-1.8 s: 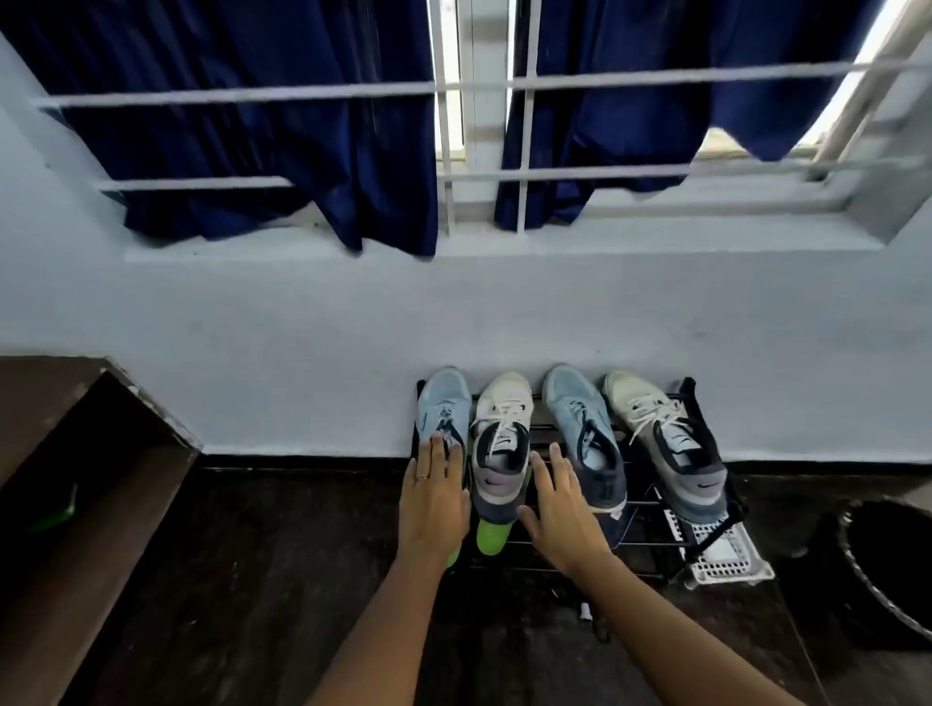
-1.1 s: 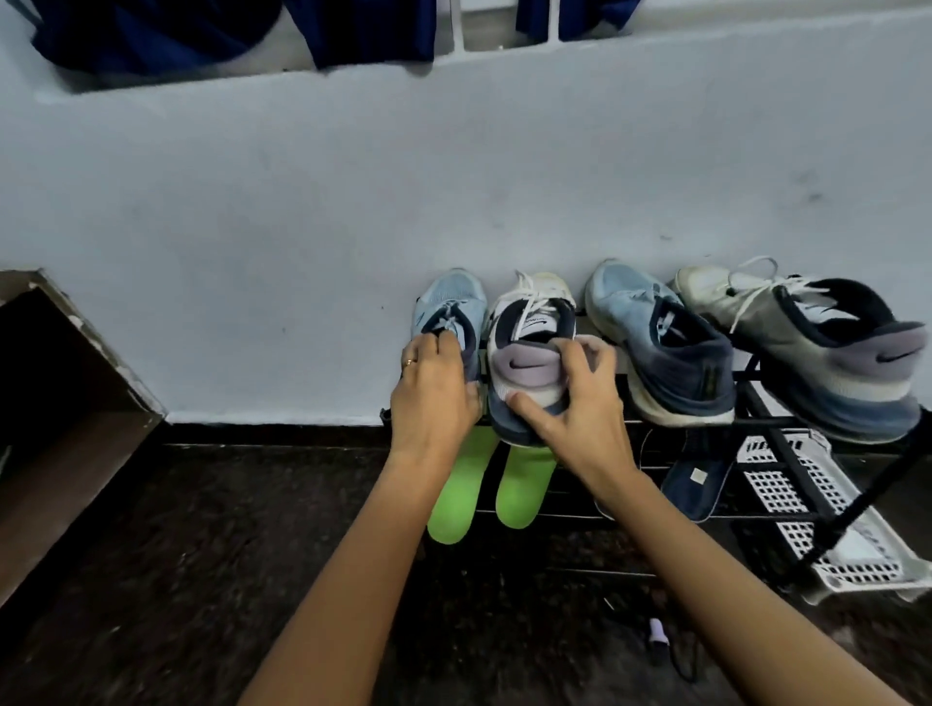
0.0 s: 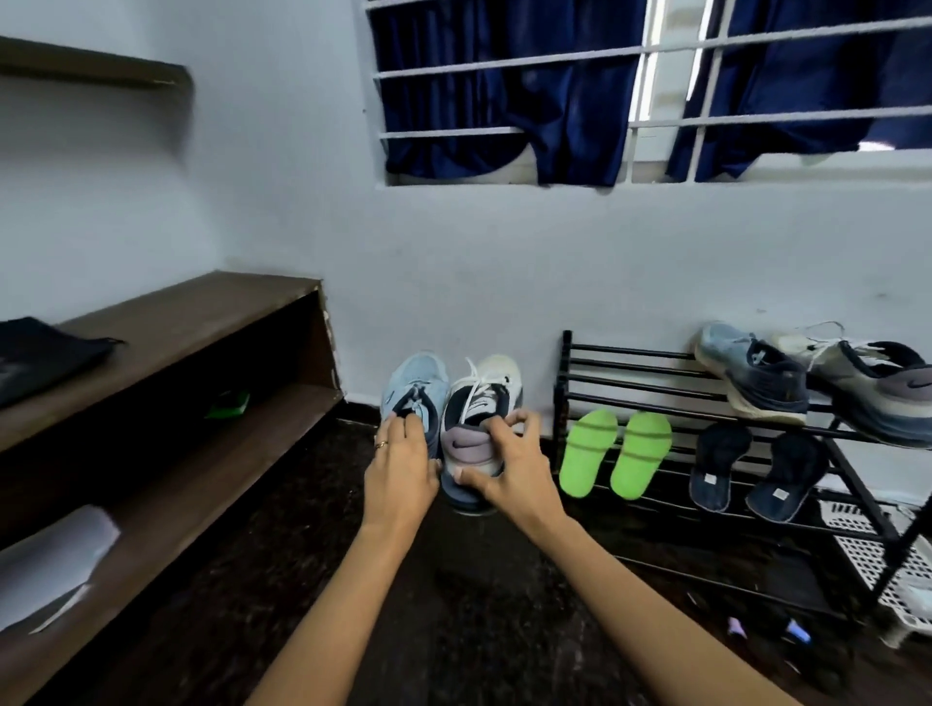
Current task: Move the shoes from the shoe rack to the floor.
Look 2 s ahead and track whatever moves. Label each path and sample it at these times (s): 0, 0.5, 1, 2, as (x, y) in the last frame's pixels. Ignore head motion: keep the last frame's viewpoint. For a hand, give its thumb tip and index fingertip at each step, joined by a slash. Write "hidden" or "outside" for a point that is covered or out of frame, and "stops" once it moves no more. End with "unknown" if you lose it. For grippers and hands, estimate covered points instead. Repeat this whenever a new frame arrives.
light blue sneaker: (414, 405) (310, 539) (283, 605) (293, 623)
white Nike sneaker: (478, 425) (360, 551) (325, 604) (352, 578)
left hand: (436, 456)/(417, 429) (339, 585)/(324, 563) (305, 662)/(292, 634) (449, 500)/(441, 476)
right hand: (455, 470)/(480, 434) (364, 605)/(372, 569) (339, 637)/(337, 620) (512, 555)/(510, 537)

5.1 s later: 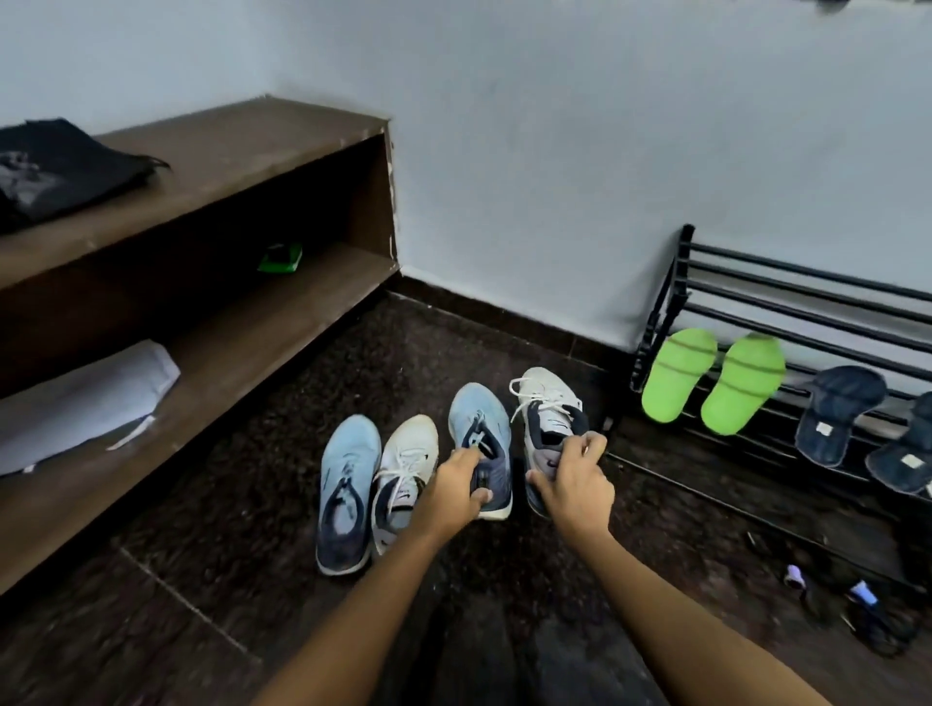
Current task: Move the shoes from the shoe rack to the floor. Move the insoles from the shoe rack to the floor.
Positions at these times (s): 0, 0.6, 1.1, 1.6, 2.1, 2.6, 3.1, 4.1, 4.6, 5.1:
light blue sneaker: (481, 440) (461, 475) stops
white Nike sneaker: (552, 429) (516, 482) (507, 475) stops
green insole: (679, 374) (679, 374) (679, 374) (679, 374) (680, 377) (672, 443) (590, 523) (628, 501) stops
green insole: (743, 384) (743, 384) (743, 384) (743, 384) (739, 388) (723, 463) (650, 548) (632, 527) stops
left hand: (489, 489)/(483, 464) (464, 535)/(458, 511) (454, 564)/(453, 530) (569, 450)/(566, 434) (647, 411)/(640, 416) (640, 520)/(639, 509) (569, 607)/(570, 592) (629, 537)/(611, 535) (807, 461)/(773, 459) (805, 476)/(786, 465)
right hand: (531, 473)/(567, 457) (511, 542)/(511, 520) (509, 531)/(501, 502) (651, 465)/(668, 475) (718, 422)/(699, 443) (718, 547)/(715, 557) (653, 623)/(651, 635) (789, 540)/(773, 557) (906, 483)/(885, 510) (880, 505)/(894, 508)

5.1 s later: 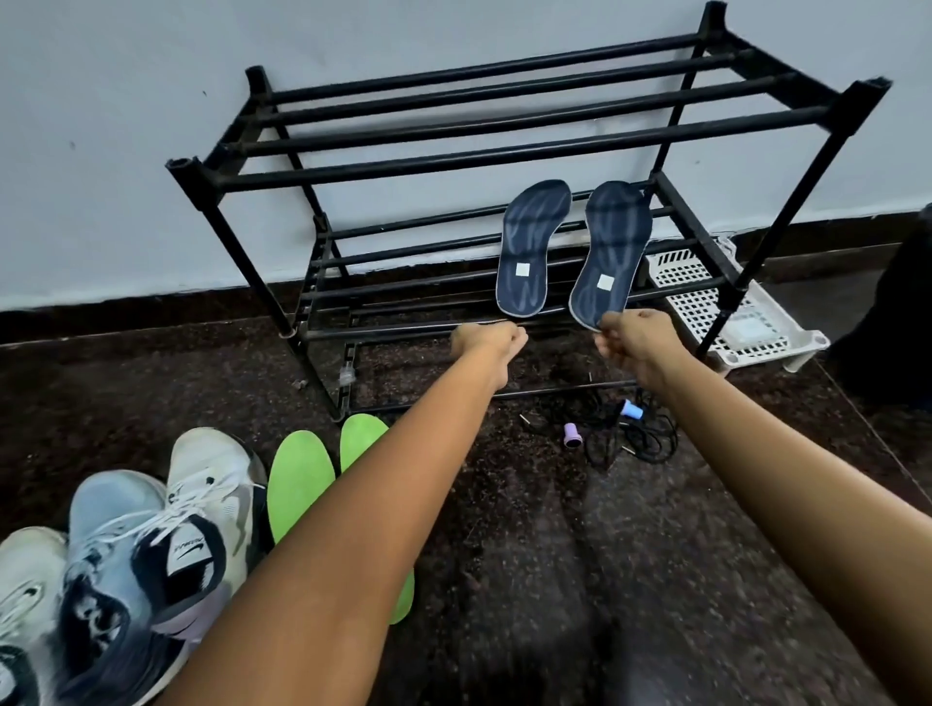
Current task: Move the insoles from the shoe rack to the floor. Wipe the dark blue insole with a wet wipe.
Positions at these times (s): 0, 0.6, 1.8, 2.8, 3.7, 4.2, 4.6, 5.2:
dark blue insole: (530, 247) (524, 266) (439, 489) (443, 510) (444, 490) stops
dark blue insole: (610, 255) (609, 275) (534, 442) (511, 499) stops
white plastic basket tray: (731, 306) (731, 306) (731, 306) (731, 306) (731, 306) (731, 306) (730, 311) (786, 457)
left hand: (520, 332)/(504, 328) (517, 334)/(518, 330) (419, 478)/(435, 478) (420, 509)/(415, 498) (434, 512)/(420, 505) (476, 480)/(478, 469) (506, 493)/(505, 471) (545, 523)/(553, 516)
right hand: (597, 323)/(605, 322) (609, 335)/(616, 334) (561, 496)/(548, 451) (545, 529)/(541, 517) (583, 502)/(581, 500) (717, 409)/(734, 378) (726, 396)/(732, 370) (723, 523)/(718, 498)

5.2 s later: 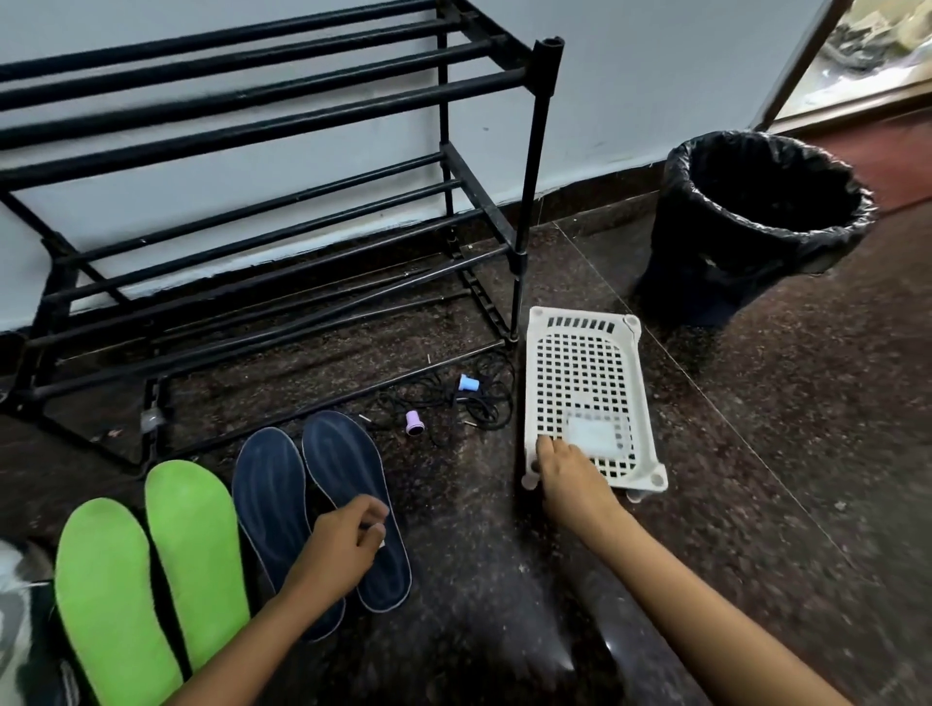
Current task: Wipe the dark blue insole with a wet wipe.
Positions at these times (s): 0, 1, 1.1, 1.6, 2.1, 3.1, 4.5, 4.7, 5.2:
dark blue insole: (357, 495) (357, 495) (357, 495) (357, 495) (357, 495) outside hidden hidden hidden
white wet wipe: (591, 434) (573, 393) (498, 420) (380, 552) (354, 517) hidden hidden hidden hidden
left hand: (382, 523)/(388, 514) (346, 536)/(352, 534) (336, 536)/(341, 535) (296, 550)/(302, 551) (271, 514)/(288, 521) unknown
right hand: (544, 473)/(540, 450) (572, 399)/(564, 391) (503, 428)/(497, 419) (388, 555)/(389, 548) (359, 519)/(360, 511) unknown

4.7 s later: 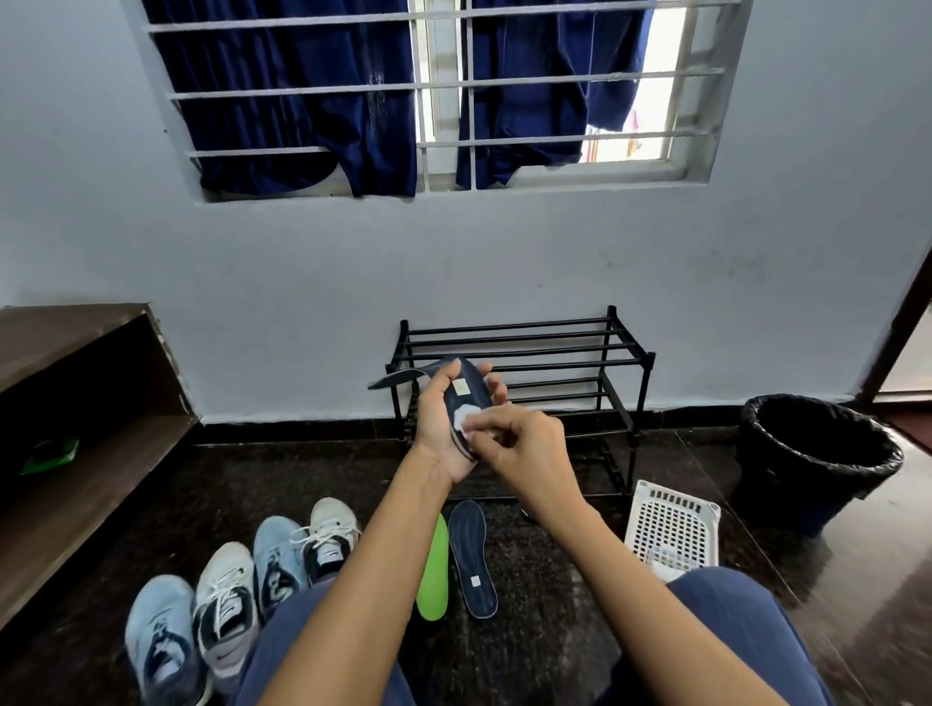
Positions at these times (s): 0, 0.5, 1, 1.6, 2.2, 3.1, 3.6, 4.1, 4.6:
dark blue insole: (457, 387) (456, 375) (480, 376) (476, 369) (431, 372) (426, 374) (432, 377) stops
white wet wipe: (466, 419) (468, 413) (492, 407) (475, 399) (433, 407) (440, 415) (449, 413) (452, 413) (434, 404)
left hand: (470, 363)/(496, 372) (475, 371)/(500, 378) (499, 369)/(522, 375) (486, 365)/(510, 370) (431, 349)/(451, 349) (424, 348)/(453, 351) (430, 350)/(461, 353) (426, 348)/(460, 353) (429, 352)/(464, 360)
right hand: (476, 436)/(463, 424) (472, 431)/(464, 417) (498, 422)/(486, 412) (482, 415)/(471, 404) (441, 421)/(430, 412) (449, 424)/(439, 419) (460, 420)/(450, 416) (459, 420)/(448, 418) (445, 414)/(434, 407)

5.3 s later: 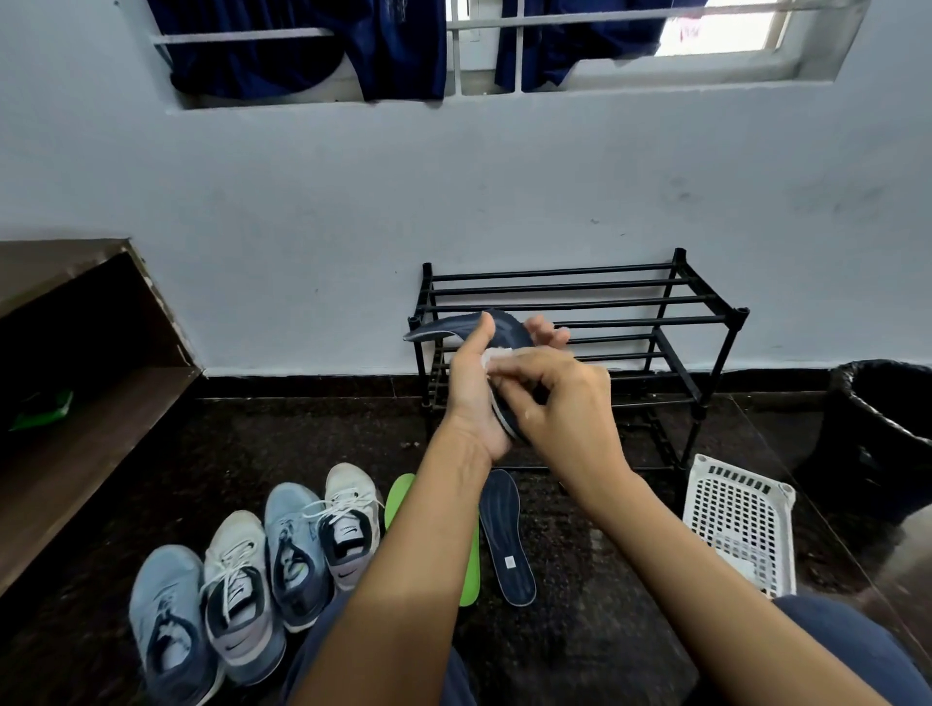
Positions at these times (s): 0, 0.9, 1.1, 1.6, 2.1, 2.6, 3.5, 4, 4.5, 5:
dark blue insole: (498, 338) (475, 345) (508, 340) (488, 351) (479, 351) (453, 346) (459, 352) stops
white wet wipe: (497, 358) (481, 397) (500, 362) (511, 385) (516, 399) (489, 425) (495, 426) (501, 432) (505, 428) (496, 421)
left hand: (492, 312)/(542, 332) (467, 308)/(518, 320) (504, 323)/(551, 339) (480, 318)/(531, 325) (464, 313)/(517, 319) (440, 304)/(490, 313) (438, 316)/(486, 315) stops
right hand: (504, 380)/(490, 363) (492, 413)/(477, 400) (509, 381)/(495, 363) (524, 398)/(508, 387) (528, 407)/(512, 399) (494, 426)/(482, 423) (494, 420)/(487, 422) (497, 418)/(494, 425) (501, 413)/(499, 422) (500, 416)/(491, 416)

